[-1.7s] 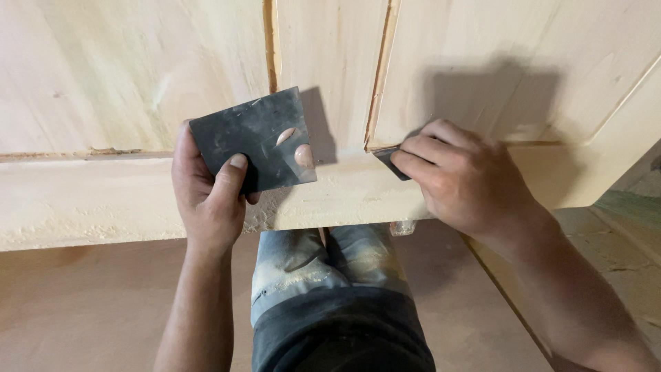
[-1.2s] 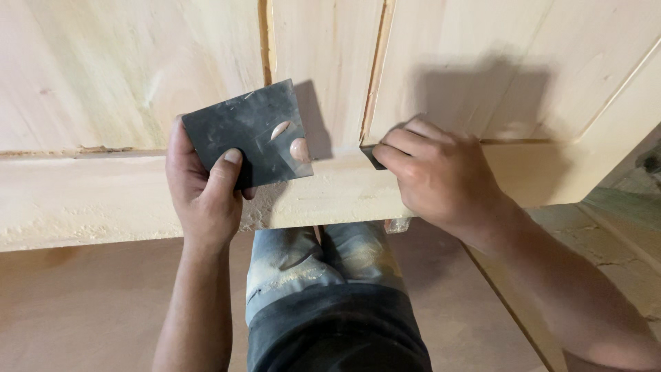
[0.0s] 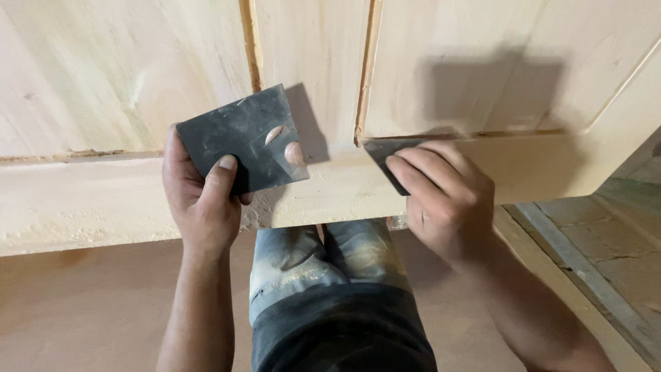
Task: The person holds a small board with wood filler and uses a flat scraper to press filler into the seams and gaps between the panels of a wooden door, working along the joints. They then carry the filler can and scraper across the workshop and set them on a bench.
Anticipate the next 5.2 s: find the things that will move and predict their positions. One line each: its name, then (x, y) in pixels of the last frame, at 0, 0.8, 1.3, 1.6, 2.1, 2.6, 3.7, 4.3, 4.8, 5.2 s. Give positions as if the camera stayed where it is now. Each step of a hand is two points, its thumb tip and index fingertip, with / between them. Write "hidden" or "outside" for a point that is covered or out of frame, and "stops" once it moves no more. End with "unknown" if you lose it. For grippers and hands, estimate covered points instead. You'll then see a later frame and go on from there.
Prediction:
square metal plate with wood filler: (244, 142) (254, 147) (253, 151) (257, 150) (242, 157) (237, 147) (299, 161) (235, 162) (243, 174) (242, 164)
flat dark scraper: (401, 159) (375, 160) (426, 135) (390, 159) (396, 179) (406, 180) (375, 210) (393, 170) (418, 148) (414, 153)
left hand: (229, 155)/(217, 132) (238, 161)/(229, 137) (239, 166)/(228, 144) (242, 165)/(232, 142) (231, 172)/(221, 145) (219, 170)/(210, 130) (282, 164)/(282, 140) (218, 172)/(207, 135) (225, 187)/(220, 154) (226, 175)/(218, 151)
right hand: (416, 165)/(395, 162) (388, 158)/(375, 157) (440, 136)/(428, 132) (390, 162)/(381, 163) (410, 183)/(401, 178) (419, 188)/(419, 185) (394, 209)/(369, 205) (413, 173)/(388, 168) (423, 151)/(408, 141) (418, 153)/(403, 145)

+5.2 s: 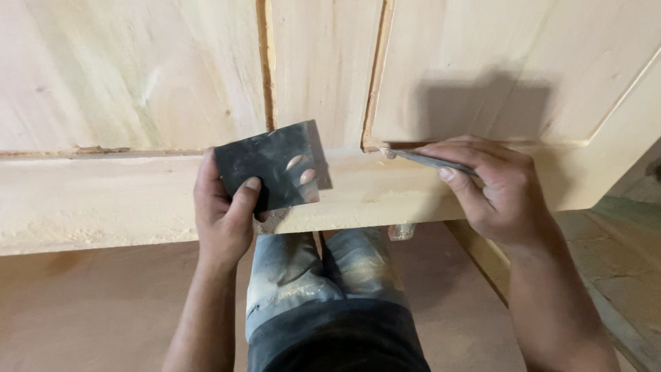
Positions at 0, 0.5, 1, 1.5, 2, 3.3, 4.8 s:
square metal plate with wood filler: (268, 170) (258, 156) (258, 156) (252, 152) (255, 154) (229, 210) (242, 220)
flat dark scraper: (436, 162) (446, 155) (443, 161) (433, 178) (409, 167) (379, 159) (386, 196)
left hand: (254, 180)/(247, 158) (335, 290)/(316, 235) (350, 281)/(349, 246) (236, 184)/(211, 136) (247, 189)/(239, 131) (205, 212)/(204, 189) (225, 214)/(243, 188)
right hand: (440, 163)/(426, 154) (456, 157)/(446, 148) (451, 163)/(441, 143) (439, 181)/(431, 158) (418, 172)/(406, 152) (405, 161)/(379, 148) (394, 211)/(372, 196)

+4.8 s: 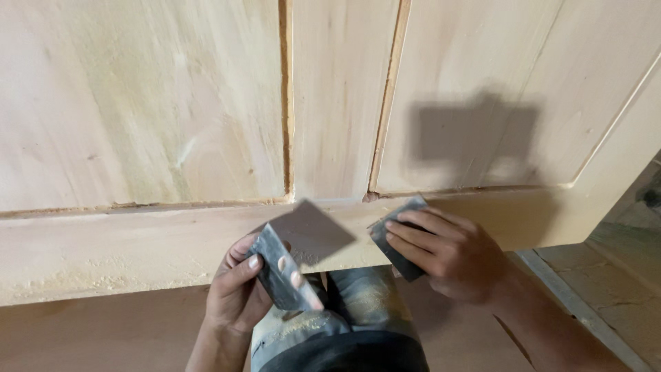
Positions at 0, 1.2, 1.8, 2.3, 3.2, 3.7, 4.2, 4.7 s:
square metal plate with wood filler: (282, 271) (311, 232) (288, 245) (290, 248) stops
flat dark scraper: (405, 238) (387, 278) (412, 204) (404, 201) (407, 206) (408, 206) (403, 206) (402, 207)
left hand: (258, 260)/(274, 234) (285, 226)/(293, 212) (264, 236)/(272, 221) (265, 237)/(275, 222) stops
right hand: (413, 252)/(392, 238) (406, 292)/(391, 274) (430, 212)/(409, 204) (428, 206)/(401, 198) (417, 209)/(408, 207) (425, 212)/(407, 204) stops

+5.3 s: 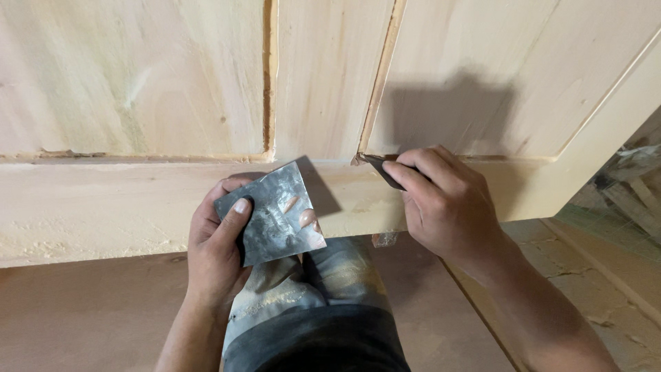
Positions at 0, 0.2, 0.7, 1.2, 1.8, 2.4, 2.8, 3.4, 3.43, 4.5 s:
flat dark scraper: (389, 170) (385, 169) (385, 178) (392, 173) (380, 164) (383, 191) (376, 214) (394, 170) stops
left hand: (246, 201)/(254, 188) (248, 202)/(257, 189) (248, 201)/(256, 188) (249, 200)/(258, 187) (248, 201)/(257, 187) (251, 199)/(260, 185) (256, 197)/(264, 183) stops
right hand: (407, 176)/(391, 165) (397, 171)/(385, 165) (395, 186)/(380, 176) (409, 180)/(392, 169) (396, 163)/(383, 165) (381, 212)/(371, 195) (383, 220)/(372, 212) (417, 170)/(394, 163) (416, 170)/(393, 163) (404, 167)/(392, 168)

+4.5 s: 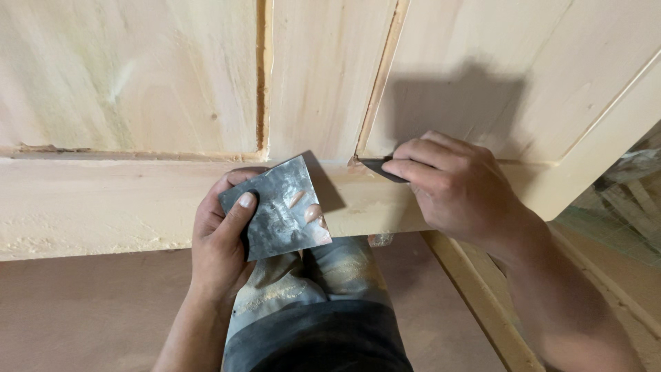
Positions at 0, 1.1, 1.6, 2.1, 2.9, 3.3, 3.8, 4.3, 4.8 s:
flat dark scraper: (388, 168) (385, 171) (384, 173) (382, 205) (395, 180) (390, 176) (384, 176) (382, 169) (389, 175)
right hand: (402, 168)/(390, 169) (395, 166)/(386, 167) (394, 173)/(383, 172) (382, 219)/(371, 206) (411, 179)/(390, 174) (406, 173)/(387, 173) (394, 172)/(380, 174) (400, 166)/(385, 170) (404, 174)/(394, 178)

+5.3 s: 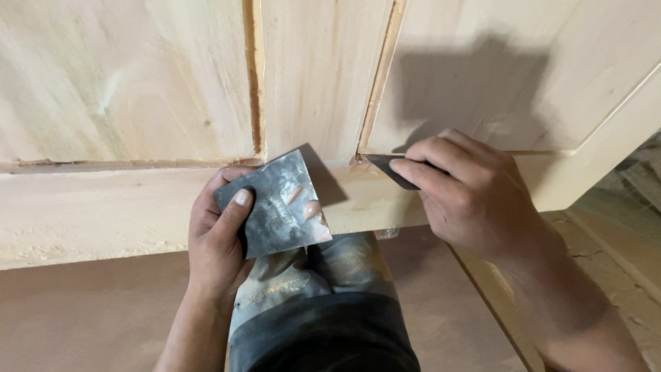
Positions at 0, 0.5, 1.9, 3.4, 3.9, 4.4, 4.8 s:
flat dark scraper: (397, 170) (394, 169) (406, 186) (414, 191) (392, 147) stops
left hand: (245, 191)/(254, 177) (243, 193)/(251, 178) (243, 189)/(251, 177) (241, 187)/(245, 166) (249, 194)/(254, 176) (259, 193)/(266, 176) (253, 192)/(260, 175)
right hand: (411, 168)/(400, 168) (405, 165)/(396, 168) (419, 190)/(408, 184) (432, 193)/(421, 192) (415, 151)/(402, 140) (407, 146)/(385, 139) (412, 149)/(390, 144)

